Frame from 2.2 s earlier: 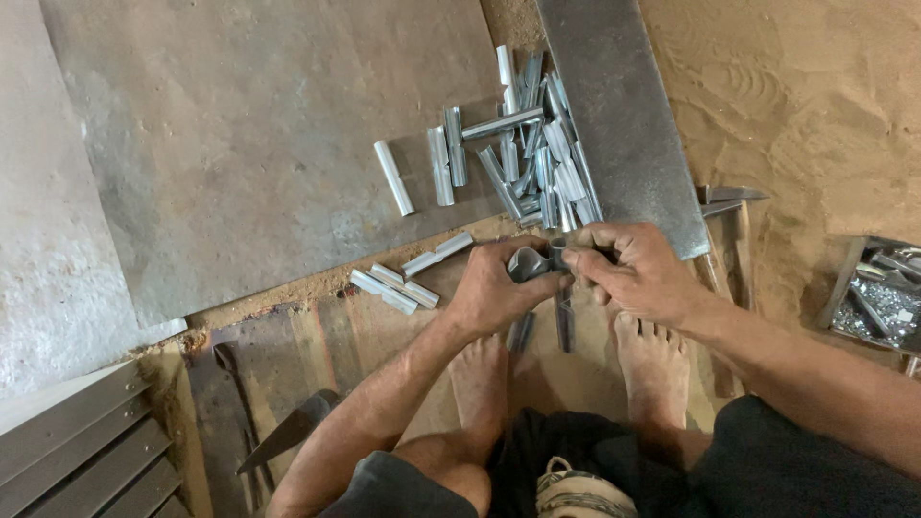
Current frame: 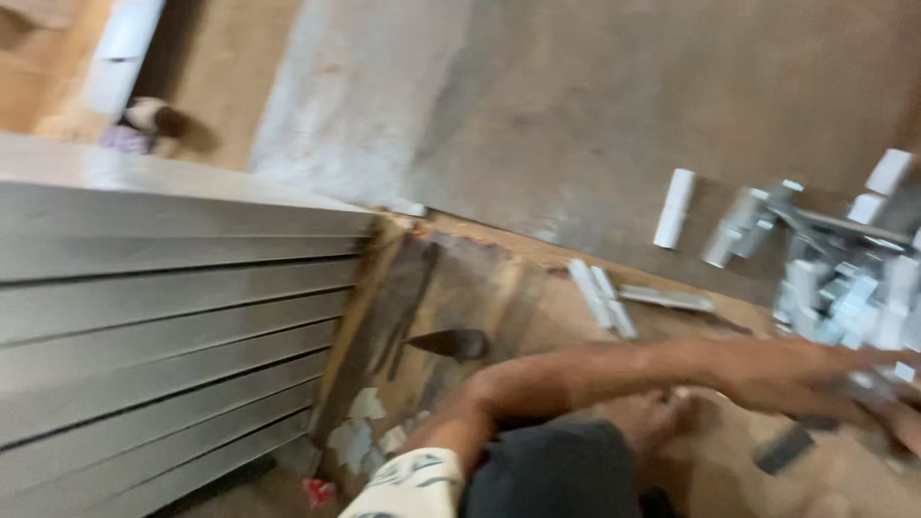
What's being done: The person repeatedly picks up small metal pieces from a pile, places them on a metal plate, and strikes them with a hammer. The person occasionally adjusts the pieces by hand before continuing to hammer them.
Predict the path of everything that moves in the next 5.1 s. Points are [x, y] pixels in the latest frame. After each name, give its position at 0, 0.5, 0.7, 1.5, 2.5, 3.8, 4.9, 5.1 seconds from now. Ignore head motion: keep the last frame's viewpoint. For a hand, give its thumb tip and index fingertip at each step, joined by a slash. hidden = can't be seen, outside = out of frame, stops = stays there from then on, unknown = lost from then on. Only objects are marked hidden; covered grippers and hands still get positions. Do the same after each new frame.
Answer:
notched silver metal piece: [613, 302] [613, 302] [613, 302] [613, 302] [613, 302] [606, 288] [810, 416] [792, 387]
notched silver metal piece: hidden [797, 387] [828, 425] [914, 443] [904, 372] [904, 372] hidden hidden
notched silver metal piece: hidden hidden hidden [776, 384] [765, 317] [722, 247] stops
notched silver metal piece: hidden hidden hidden hidden hidden hidden [856, 459] [884, 388]
left hand: [850, 420]/[901, 357] [809, 377]/[817, 368] [841, 425]/[857, 416] [832, 398]/[801, 385] [833, 274]/[828, 272] [610, 325]/[622, 326] [829, 422]/[820, 400] [816, 405]/[803, 372]
right hand: [851, 396]/[862, 397] [890, 372]/[885, 373] [860, 404]/[844, 404] [907, 382]/[910, 399] [882, 338]/[893, 341] outside [874, 399]/[878, 420] [892, 373]/outside

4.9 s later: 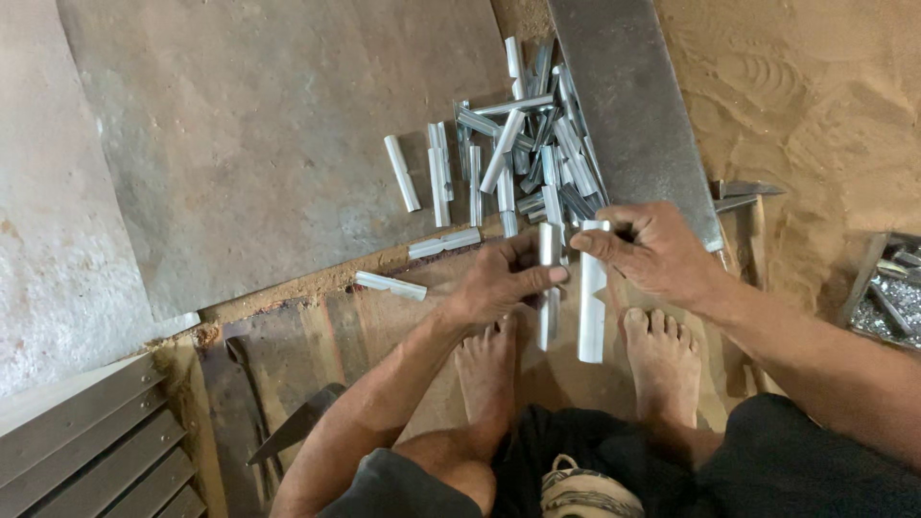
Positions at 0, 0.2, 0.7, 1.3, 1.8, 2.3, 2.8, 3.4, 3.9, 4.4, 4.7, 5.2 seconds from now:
notched silver metal piece: [391, 285] [391, 285] [391, 285] [405, 292] [513, 234] [500, 245] [576, 280] [632, 234] [626, 193] [590, 223] [621, 206] [621, 265]
notched silver metal piece: [548, 285] [531, 270] [551, 282] [467, 212] stops
notched silver metal piece: [591, 291] [577, 230] hidden hidden hidden hidden hidden hidden hidden hidden hidden hidden
left hand: [564, 278]/[559, 260] [554, 269]/[539, 247] [562, 270]/[556, 248] [393, 302]/[393, 278] [487, 258]/[490, 227] [490, 261]/[481, 222] [541, 288]/[549, 251] [600, 246]/[602, 211] [610, 218]/[611, 187] [590, 202]/[594, 210] [622, 230]/[615, 199] [643, 255]/[642, 238]
right hand: [572, 244]/[589, 253] [570, 218]/[597, 205] [555, 251]/[559, 249] [618, 219]/[625, 214] [826, 248]/[837, 241] [900, 316]/[903, 308] outside [883, 293]/[886, 290] [859, 244]/[848, 255] [648, 212]/[646, 203] [658, 215]/[650, 209] [645, 232]/[644, 241]

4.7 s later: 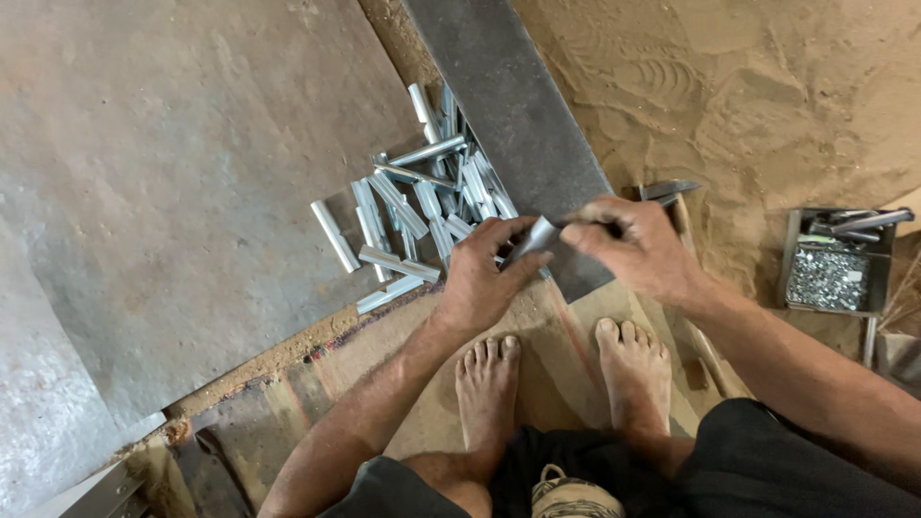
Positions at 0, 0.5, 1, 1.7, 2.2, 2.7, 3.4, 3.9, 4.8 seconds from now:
notched silver metal piece: [530, 243] [538, 301] [539, 321] [530, 155] stops
left hand: [543, 259]/[533, 227] [564, 283]/[566, 261] [542, 288]/[558, 277] [526, 157]/[521, 136] [457, 198]/[465, 175] outside outside [533, 370]/[539, 355] [511, 354]/[513, 337]
right hand: [576, 236]/[570, 229] [563, 260]/[566, 266] [570, 279]/[558, 286] [811, 267]/[837, 245] outside outside outside outside [766, 472]/[755, 429]

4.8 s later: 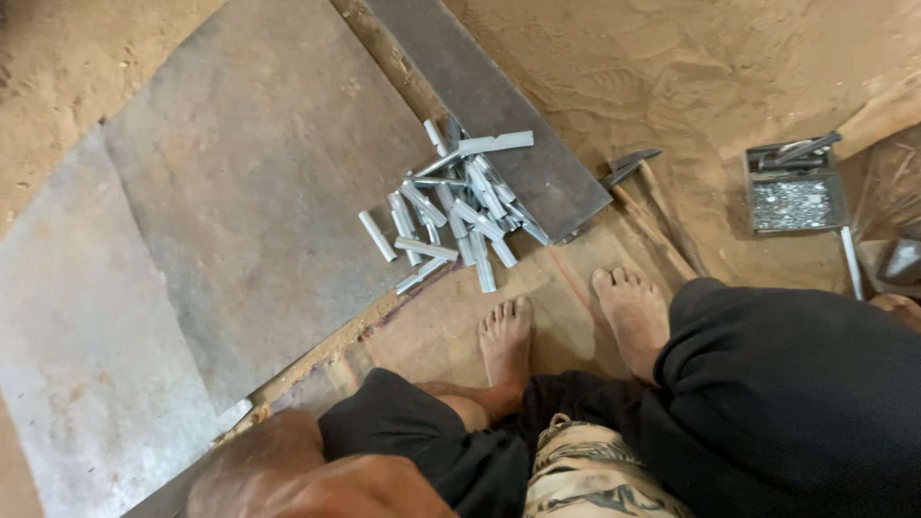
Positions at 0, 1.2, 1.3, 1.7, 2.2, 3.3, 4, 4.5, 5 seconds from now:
wooden-handled cross-peen hammer: [643, 219] [643, 219] [643, 219] [643, 219] [643, 219] [612, 207] [617, 198] [623, 191] [610, 190]
notched silver metal piece: [495, 142] [495, 142] [495, 142] [514, 167] [503, 199] [529, 225] [524, 218] [539, 207] [542, 209]
left hand: [525, 319]/[525, 304] [489, 274]/[487, 246] [483, 193]/[481, 154] [509, 181]/[513, 156] [508, 211]/[500, 186] [536, 237]/[522, 221] [533, 230]/[519, 211] [544, 224]/[532, 200] [546, 227]/[533, 206]
right hand: [672, 286]/[663, 262] [627, 208]/[625, 194] [635, 166]/[635, 156] [580, 219]/[579, 201] [582, 189]/[585, 185] [655, 233]/[661, 230] [646, 229]/[654, 220] [654, 221]/[664, 216] [634, 217]/[648, 217]

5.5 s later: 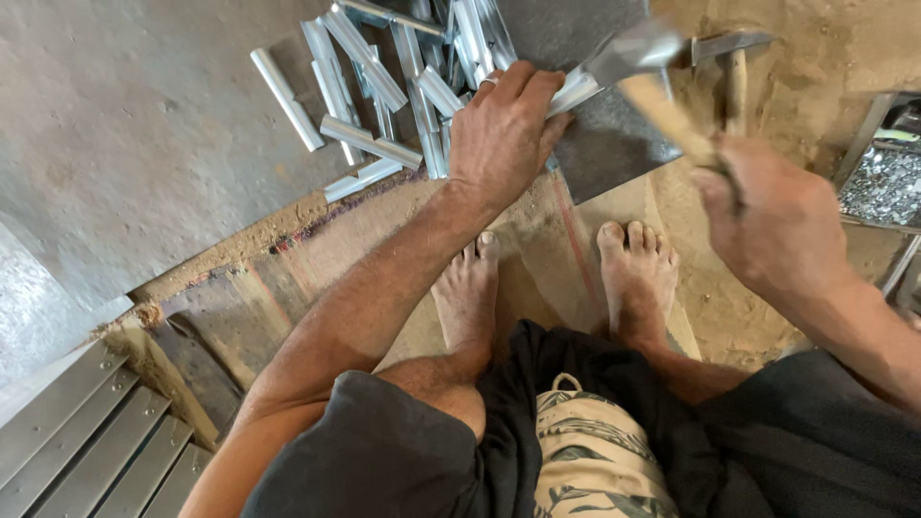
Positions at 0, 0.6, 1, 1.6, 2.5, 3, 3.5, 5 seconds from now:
wooden-handled cross-peen hammer: [669, 115] [803, 174] [639, 161] [645, 191] [645, 191] [645, 191] [645, 191] [708, 109]
notched silver metal piece: [568, 92] [569, 97] [507, 111] [499, 25] [503, 78] [494, 81] [541, 104] [551, 67]
left hand: [565, 122]/[554, 84] [566, 131]/[554, 93] [524, 85]/[516, 57] [518, 85]/[514, 54] [513, 103]/[506, 61] [509, 106]/[495, 59] [549, 123]/[540, 85] [558, 95]/[548, 50]
right hand: [710, 172]/[721, 161] [698, 185]/[713, 188] [658, 210]/[652, 233] [855, 190]/[867, 180] [748, 38]/[752, 35] [578, 61]/[576, 47] [693, 168]/[697, 156] [728, 171]/[747, 192]

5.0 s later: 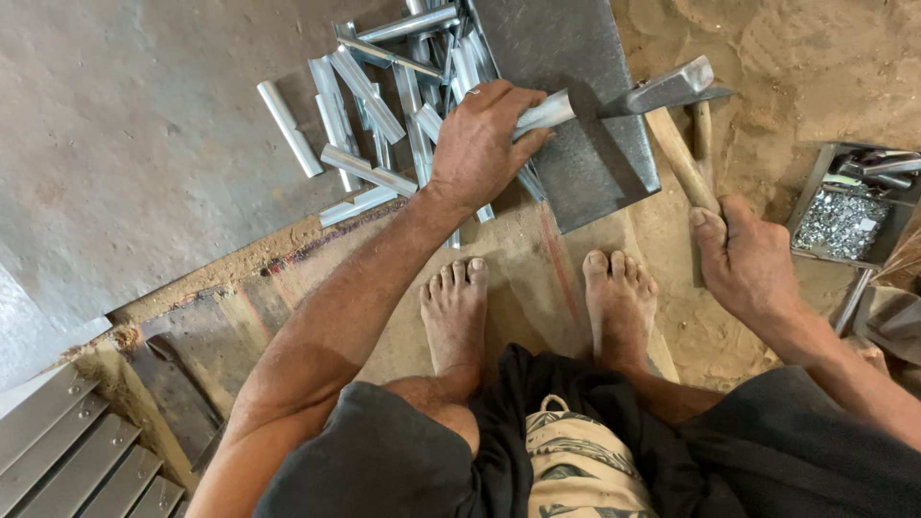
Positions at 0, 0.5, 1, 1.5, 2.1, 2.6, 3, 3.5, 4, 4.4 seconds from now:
wooden-handled cross-peen hammer: [679, 155] [641, 151] [636, 150] [783, 200] [597, 238] stops
notched silver metal piece: [540, 114] [542, 115] [543, 117] [544, 119] [615, 121] [630, 131] [586, 138] [380, 233] [364, 259] [364, 259]
left hand: [546, 138]/[537, 99] [546, 139]/[536, 103] [544, 144]/[534, 108] [547, 144]/[536, 109] [419, 133]/[409, 100] [357, 147]/[339, 124] [358, 152]/[340, 127] [232, 203]/[182, 174] [234, 187]/[188, 158] [330, 118]/[276, 86]
right hand: [698, 211]/[716, 230] [679, 202]/[703, 211] [670, 205]/[701, 207] [677, 201]/[691, 211] [723, 202]/[758, 204] [797, 204]/[804, 193] [795, 208]/[800, 195] [839, 189]/[822, 181] [756, 192]/[767, 185] [778, 176]/[791, 180]

